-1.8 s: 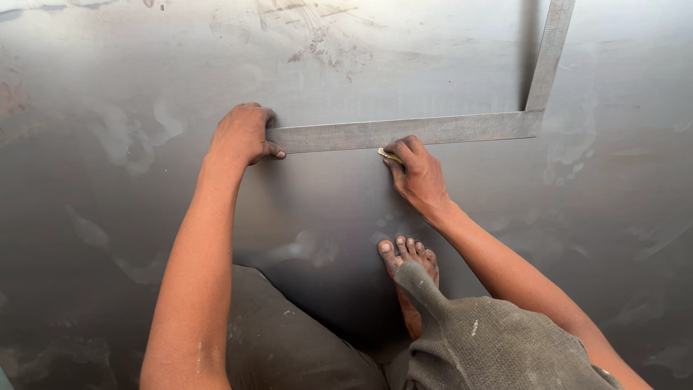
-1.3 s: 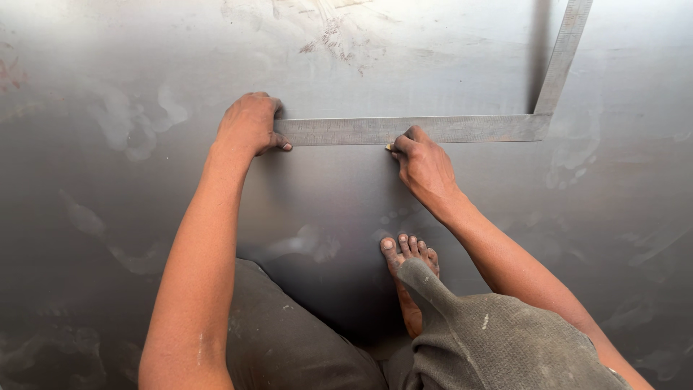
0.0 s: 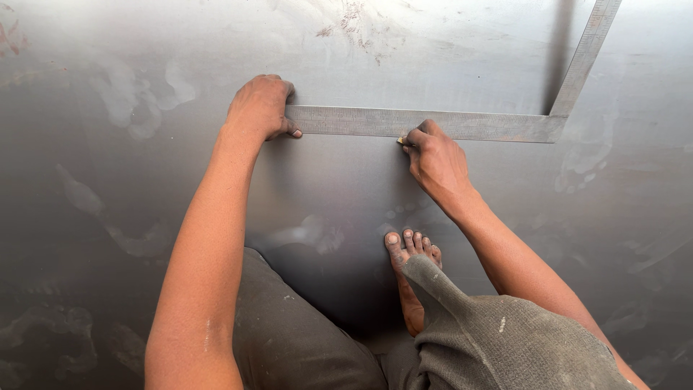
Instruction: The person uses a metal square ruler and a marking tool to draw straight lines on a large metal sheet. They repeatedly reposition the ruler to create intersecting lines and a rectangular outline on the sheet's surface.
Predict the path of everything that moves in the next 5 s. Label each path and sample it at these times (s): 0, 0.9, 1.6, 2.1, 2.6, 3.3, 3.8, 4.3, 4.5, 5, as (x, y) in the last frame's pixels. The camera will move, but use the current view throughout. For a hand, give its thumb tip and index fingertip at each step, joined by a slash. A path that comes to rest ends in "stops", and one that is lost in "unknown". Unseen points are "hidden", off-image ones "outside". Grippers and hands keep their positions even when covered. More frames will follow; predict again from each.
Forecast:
L-shaped metal square ruler: (428, 121) (430, 122) (441, 119) (442, 119) (431, 117) (438, 116) (437, 120) (435, 114) (419, 117) (404, 109)
small yellow marking tool: (403, 141) (392, 141) (421, 154) (408, 144) (393, 135) (494, 136) (494, 148) (496, 143) (509, 165) (254, 150)
left hand: (297, 141)/(287, 103) (297, 140)/(288, 101) (301, 137)/(290, 99) (301, 135)/(289, 99) (299, 134)/(287, 99) (296, 136)/(277, 108) (293, 133)/(277, 99) (289, 132)/(273, 99) (283, 131)/(274, 93) (285, 82)/(287, 78)
right hand: (411, 145)/(411, 145) (398, 144)/(400, 142) (419, 156)/(420, 146) (405, 148)/(406, 138) (399, 146)/(397, 145) (497, 142)/(499, 139) (502, 151)/(501, 150) (501, 149)/(502, 148) (510, 169)/(515, 164) (283, 165)/(269, 149)

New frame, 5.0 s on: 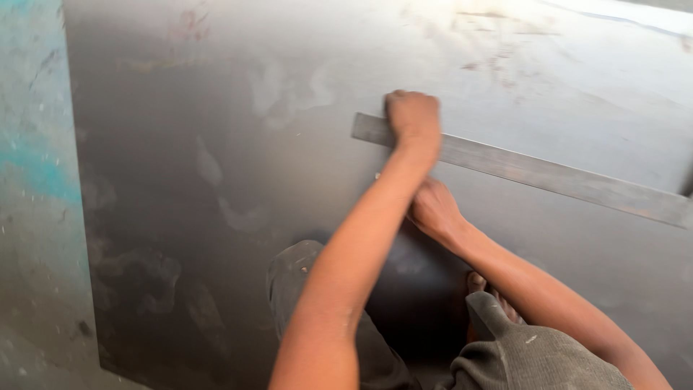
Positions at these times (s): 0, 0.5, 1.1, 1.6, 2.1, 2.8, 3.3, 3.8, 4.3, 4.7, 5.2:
L-shaped metal square ruler: (531, 171) (518, 155) (520, 156) (525, 156) (445, 142) (448, 134) (441, 132) (441, 129) (441, 132) (442, 129) (451, 132)
small yellow marking tool: (379, 177) (353, 136) (356, 149) (363, 181) (478, 186) (482, 196) (427, 149) (421, 141) (425, 150) (420, 142) (448, 153)
left hand: (417, 122)/(419, 119) (419, 125)/(411, 119) (421, 126)/(417, 120) (426, 119)/(423, 113) (330, 117)/(326, 88) (323, 118)/(322, 82) (326, 116)/(327, 79) (326, 114)/(323, 78) (322, 116)/(322, 82) (326, 116)/(323, 83) (331, 116)/(323, 89)
right hand: (401, 196)/(393, 179) (359, 145)/(355, 136) (365, 156)/(362, 147) (371, 184)/(369, 180) (485, 192)/(478, 180) (477, 199)/(478, 186) (423, 154)/(425, 144) (423, 147)/(425, 144) (423, 159)/(426, 148) (421, 149)/(425, 146) (443, 159)/(447, 149)

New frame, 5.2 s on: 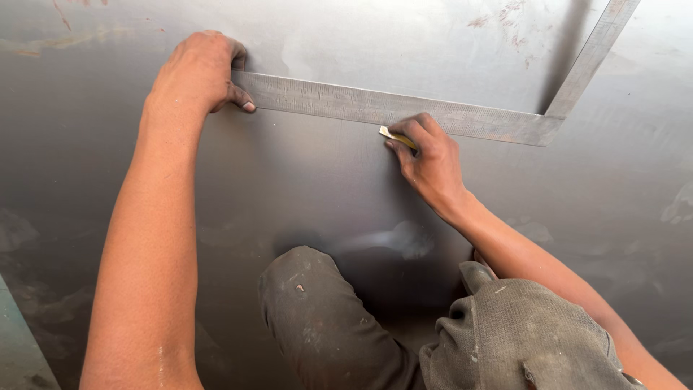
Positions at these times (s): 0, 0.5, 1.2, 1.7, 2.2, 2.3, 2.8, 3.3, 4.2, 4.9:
small yellow marking tool: (396, 136) hidden hidden (345, 133) (332, 124) (329, 122) (338, 129) (336, 131) (333, 134) (326, 200)
left hand: (248, 113)/(230, 79) (245, 115)/(233, 64) (235, 114)/(224, 62) (240, 114)/(227, 67) (242, 111)/(229, 65) (242, 112)/(229, 68) (241, 115)/(228, 68) (241, 112)/(230, 64) (241, 117)/(229, 70) (240, 118)/(235, 66)
right hand: (393, 144)/(395, 133) (401, 205)/(390, 207) (393, 187)/(385, 194) (340, 137)/(340, 127) (332, 131)/(336, 125) (334, 127)/(339, 125) (337, 136)/(336, 125) (351, 195)/(342, 198) (329, 142)/(330, 131) (341, 204)/(330, 205)

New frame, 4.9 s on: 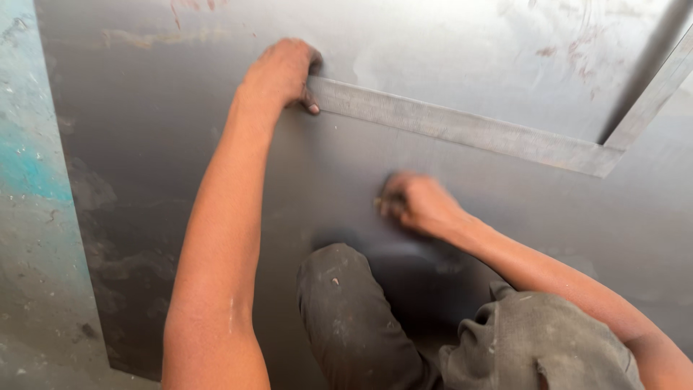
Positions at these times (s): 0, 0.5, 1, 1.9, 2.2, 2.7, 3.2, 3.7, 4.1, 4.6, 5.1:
L-shaped metal square ruler: (455, 126) (462, 138) (491, 142) (491, 128) (491, 135) (488, 128) stops
small yellow marking tool: (382, 203) (418, 180) (462, 165) (427, 135) (425, 135) (423, 135) (441, 167) (451, 153) (427, 141) (410, 132) (420, 139)
left hand: (313, 120)/(313, 73) (320, 120)/(321, 76) (361, 136)/(358, 97) (361, 126)/(358, 86) stops
right hand: (397, 208)/(386, 208) (420, 188)/(420, 178) (465, 170)/(462, 156) (433, 140)/(436, 140) (426, 213)/(418, 213) (433, 149)/(431, 149) (440, 171)/(441, 163) (447, 158)/(448, 146) (423, 147)/(427, 138) (417, 139)/(421, 137) (416, 146)/(418, 137)

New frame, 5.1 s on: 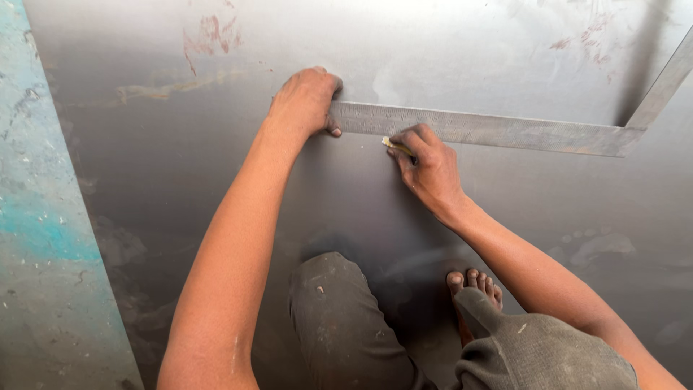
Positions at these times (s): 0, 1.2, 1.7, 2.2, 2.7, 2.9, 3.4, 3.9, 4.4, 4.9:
L-shaped metal square ruler: (462, 128) (470, 133) (468, 131) (484, 123) (486, 116) (462, 108) (450, 117) (450, 109) (446, 105) (455, 111)
small yellow marking tool: (396, 145) hidden (374, 139) (471, 137) (583, 135) (562, 143) (519, 160) (529, 158) stops
left hand: (335, 139)/(333, 95) (342, 139)/(340, 97) (340, 139)/(337, 95) (339, 129)/(334, 88) (328, 124)/(322, 84) (296, 122)/(286, 81) (317, 129)/(293, 88) (330, 119)/(309, 78) (328, 110)/(311, 68) (320, 119)/(299, 77)
right hand: (393, 152)/(394, 143) (391, 222)/(387, 226) (378, 147)/(379, 142) (408, 205)/(406, 198) (589, 143)/(590, 140) (562, 158)/(565, 157) (531, 164)/(532, 162) (534, 161)/(533, 162) stops

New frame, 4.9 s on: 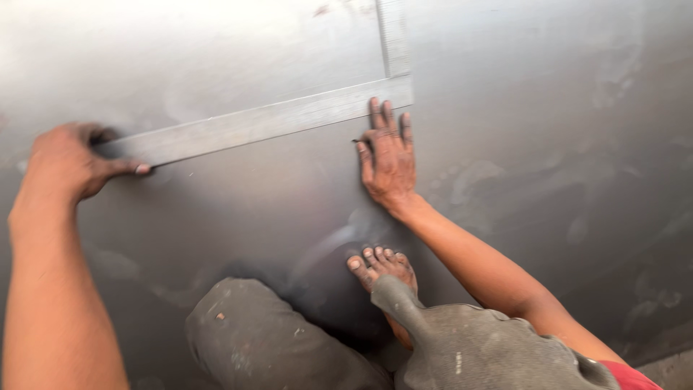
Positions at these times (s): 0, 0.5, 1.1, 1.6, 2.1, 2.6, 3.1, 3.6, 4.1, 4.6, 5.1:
L-shaped metal square ruler: (279, 119) (273, 122) (266, 118) (276, 119) (275, 117) (274, 119) (276, 118) (269, 115) (289, 116) (305, 114) (316, 113)
small yellow marking tool: (357, 141) (352, 143) (357, 141) (358, 140) (358, 139) (358, 140) (359, 142) (358, 139) (367, 140) (418, 129) (434, 151)
left hand: (148, 172)/(106, 136) (143, 175)/(100, 133) (151, 164)/(116, 133) (147, 169)/(109, 137) (147, 172)/(105, 146) (150, 173)/(107, 147) (154, 173)/(110, 144) (150, 161)/(116, 129) (162, 163)/(128, 125) (193, 162)/(166, 132) (201, 161)/(171, 130)
right hand: (364, 142)/(367, 140) (359, 146)/(362, 143) (365, 143)/(366, 145) (363, 143)/(366, 141) (362, 141)/(365, 141) (362, 143)/(363, 142) (362, 143)/(363, 142) (364, 141)/(366, 140) (374, 142)/(377, 141) (420, 135)/(424, 134) (428, 154)/(431, 142)

